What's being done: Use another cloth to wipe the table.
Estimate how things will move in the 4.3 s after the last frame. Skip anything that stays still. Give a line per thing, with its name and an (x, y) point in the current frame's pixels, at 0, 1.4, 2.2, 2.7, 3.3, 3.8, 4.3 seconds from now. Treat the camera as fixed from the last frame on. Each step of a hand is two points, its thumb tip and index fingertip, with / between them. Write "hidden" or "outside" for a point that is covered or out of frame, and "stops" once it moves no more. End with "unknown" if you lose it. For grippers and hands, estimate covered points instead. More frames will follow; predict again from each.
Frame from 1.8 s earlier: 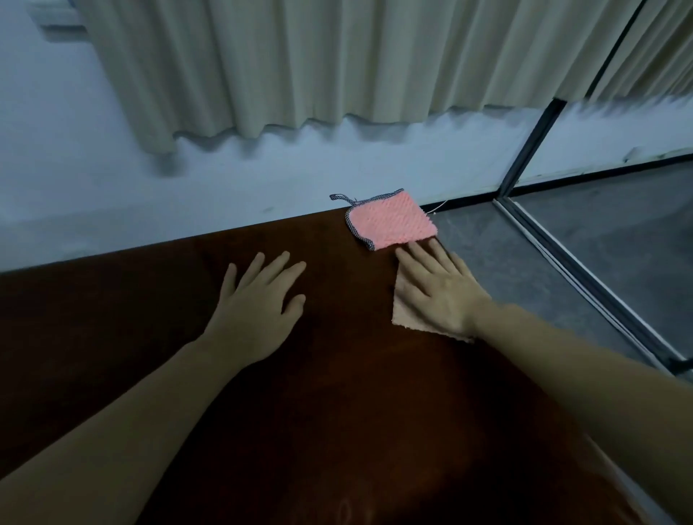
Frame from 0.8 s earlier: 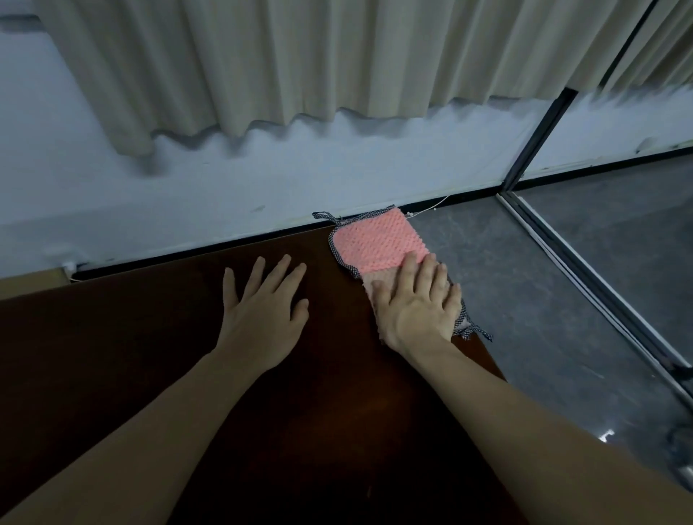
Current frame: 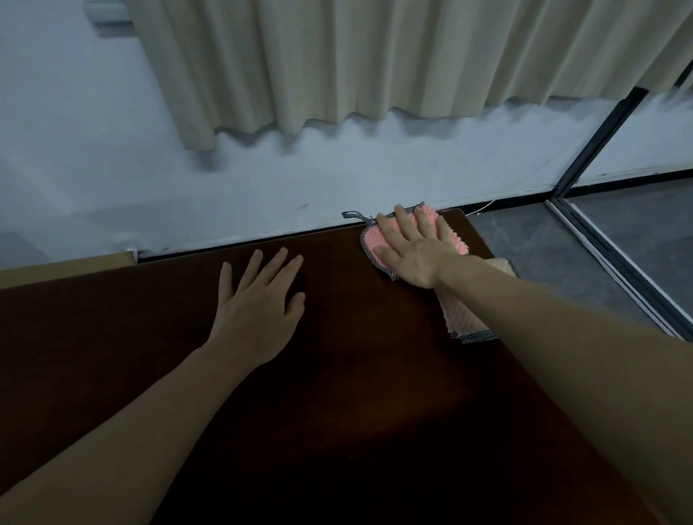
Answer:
pink cloth with checkered trim: (414, 241) (339, 259) (322, 275) (314, 262) (300, 305) (264, 349) (262, 285)
left hand: (301, 287)/(297, 247) (212, 315)/(207, 275) (213, 315)/(206, 274) (213, 313)/(207, 274) (216, 311)/(201, 274) (130, 335)/(124, 291) (132, 341)/(123, 294)
right hand: (378, 245)/(381, 212) (296, 270)/(300, 233) (278, 292)/(282, 250) (268, 275)/(276, 238) (253, 326)/(252, 277) (208, 384)/(208, 325) (209, 303)/(221, 260)

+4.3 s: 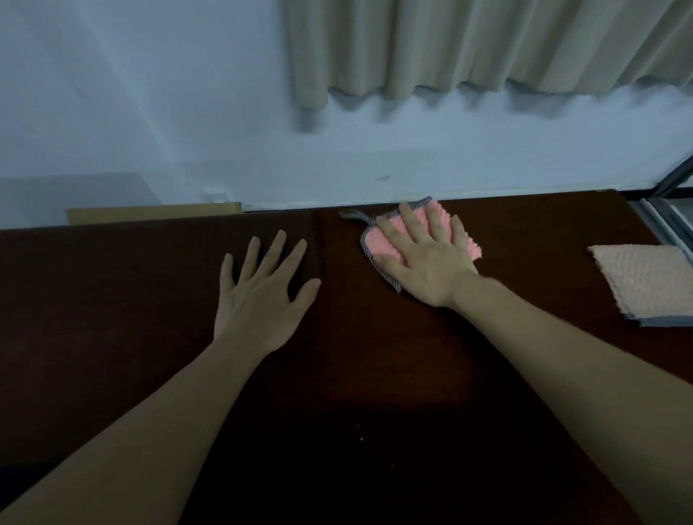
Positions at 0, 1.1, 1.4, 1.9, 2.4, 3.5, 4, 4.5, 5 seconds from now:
pink cloth with checkered trim: (419, 244) (405, 255) (399, 236) (404, 240) (389, 295) (372, 234) (360, 281) (348, 277) (341, 266)
left hand: (315, 277)/(300, 235) (316, 276)/(300, 233) (316, 276)/(300, 233) (315, 275)/(301, 234) (316, 275)/(302, 233) (253, 283)/(239, 242) (246, 285)/(231, 244) stops
right hand: (378, 253)/(381, 214) (361, 266)/(366, 223) (357, 243)/(364, 206) (360, 243)/(371, 208) (351, 305)/(359, 256) (330, 245)/(334, 207) (330, 294)/(322, 245) (301, 280)/(312, 235) (294, 263)/(294, 224)

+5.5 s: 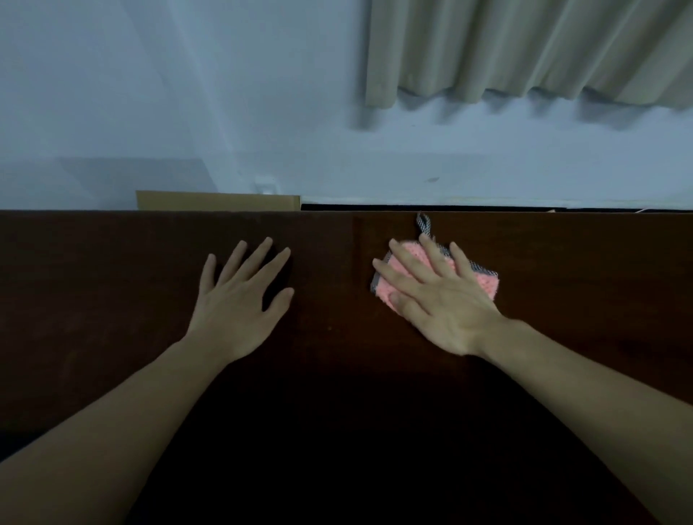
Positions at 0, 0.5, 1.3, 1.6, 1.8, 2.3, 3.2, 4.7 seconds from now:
pink cloth with checkered trim: (435, 286) (414, 277) (380, 301) (378, 247) (375, 240) (367, 248) (340, 232) (283, 231)
left hand: (292, 285)/(288, 242) (287, 285)/(284, 242) (290, 285)/(284, 241) (288, 285)/(283, 242) (289, 285)/(284, 243) (288, 283)/(283, 242) (268, 276)/(257, 236) (185, 271)/(184, 232)
right hand: (395, 291)/(376, 254) (368, 275)/(361, 238) (335, 307)/(328, 264) (334, 245)/(331, 214) (331, 240)/(328, 209) (323, 252)/(314, 220) (293, 229)/(295, 200) (234, 230)/(245, 199)

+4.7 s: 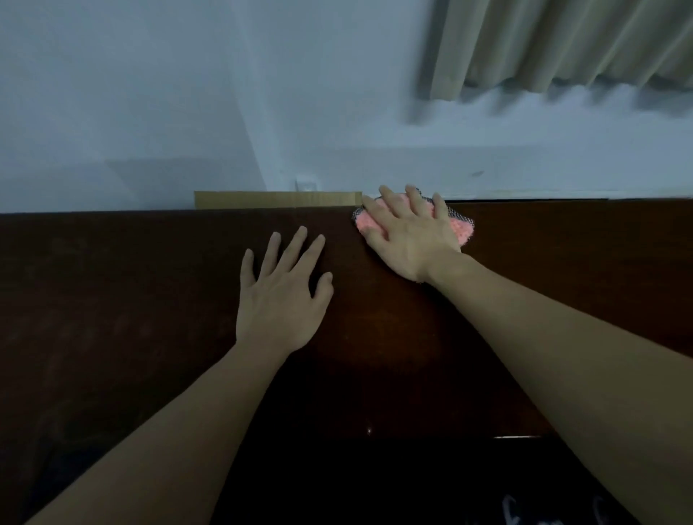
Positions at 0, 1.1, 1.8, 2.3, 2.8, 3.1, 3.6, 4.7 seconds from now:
pink cloth with checkered trim: (414, 225) (411, 294) (388, 268) (366, 232) (352, 268) (340, 228) (325, 266) (305, 230)
left hand: (328, 269)/(318, 229) (321, 269)/(305, 224) (314, 267)/(293, 227) (290, 267)/(286, 229) (231, 266)/(233, 229) (234, 268)/(234, 228) (233, 268)/(233, 228) (141, 282)/(145, 243)
right hand: (366, 226)/(366, 194) (365, 301)/(349, 263) (342, 277)/(328, 242) (319, 231)/(316, 201) (306, 270)/(301, 233) (293, 224)/(295, 196) (279, 268)/(276, 232) (256, 224)/(264, 196)

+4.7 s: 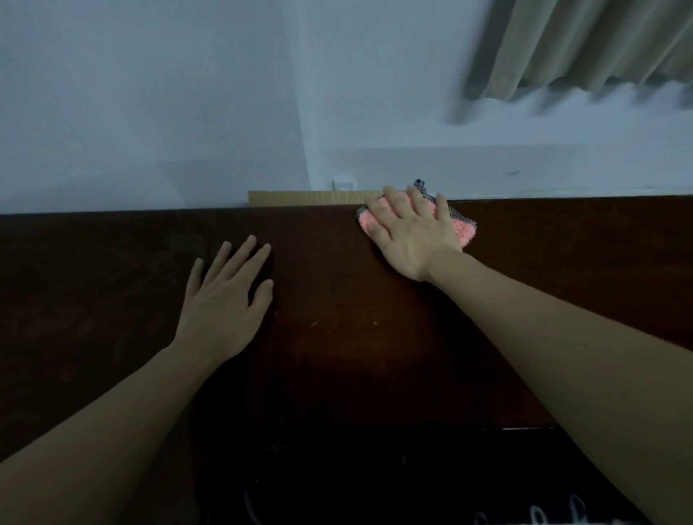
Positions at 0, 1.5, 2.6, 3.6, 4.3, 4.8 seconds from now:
pink cloth with checkered trim: (417, 225) (352, 227) (349, 283) (284, 226) (263, 234) (234, 292)
left hand: (269, 276)/(264, 239) (268, 275)/(266, 237) (261, 274)/(251, 233) (177, 278)/(185, 240) (180, 275)/(181, 237) (138, 280)/(139, 236)
right hand: (371, 220)/(370, 192) (305, 231)/(301, 202) (305, 293)/(291, 254) (236, 222)/(239, 196) (217, 237)/(217, 207) (187, 300)/(187, 260)

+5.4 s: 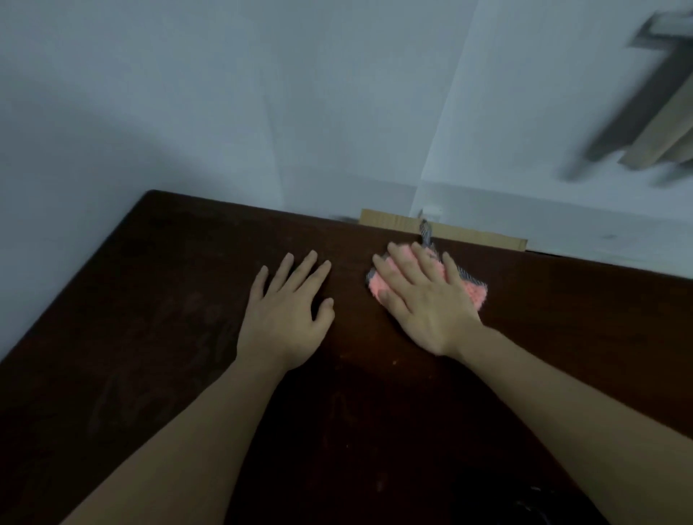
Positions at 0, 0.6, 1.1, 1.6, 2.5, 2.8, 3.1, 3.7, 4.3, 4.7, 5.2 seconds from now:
pink cloth with checkered trim: (426, 287) (400, 258) (407, 294) (381, 272) (348, 264) (351, 279) (360, 299) (338, 296) (308, 281) (288, 243) (279, 283)
left hand: (329, 292)/(325, 253) (330, 293)/(326, 254) (396, 283)/(389, 240) (423, 274)/(393, 232) (391, 272)/(364, 226) (393, 281)/(365, 236) (405, 315)/(371, 256) (378, 317)/(357, 259) (347, 299)/(328, 244) (327, 250)/(305, 210) (321, 295)/(302, 241)
right hand: (386, 285)/(377, 250) (358, 258)/(356, 227) (451, 269)/(440, 250) (455, 268)/(441, 249) (441, 276)/(435, 245) (439, 277)/(434, 246) (441, 277)/(436, 246) (439, 276)/(433, 246) (442, 276)/(433, 248) (444, 275)/(434, 247) (378, 259)/(383, 237)

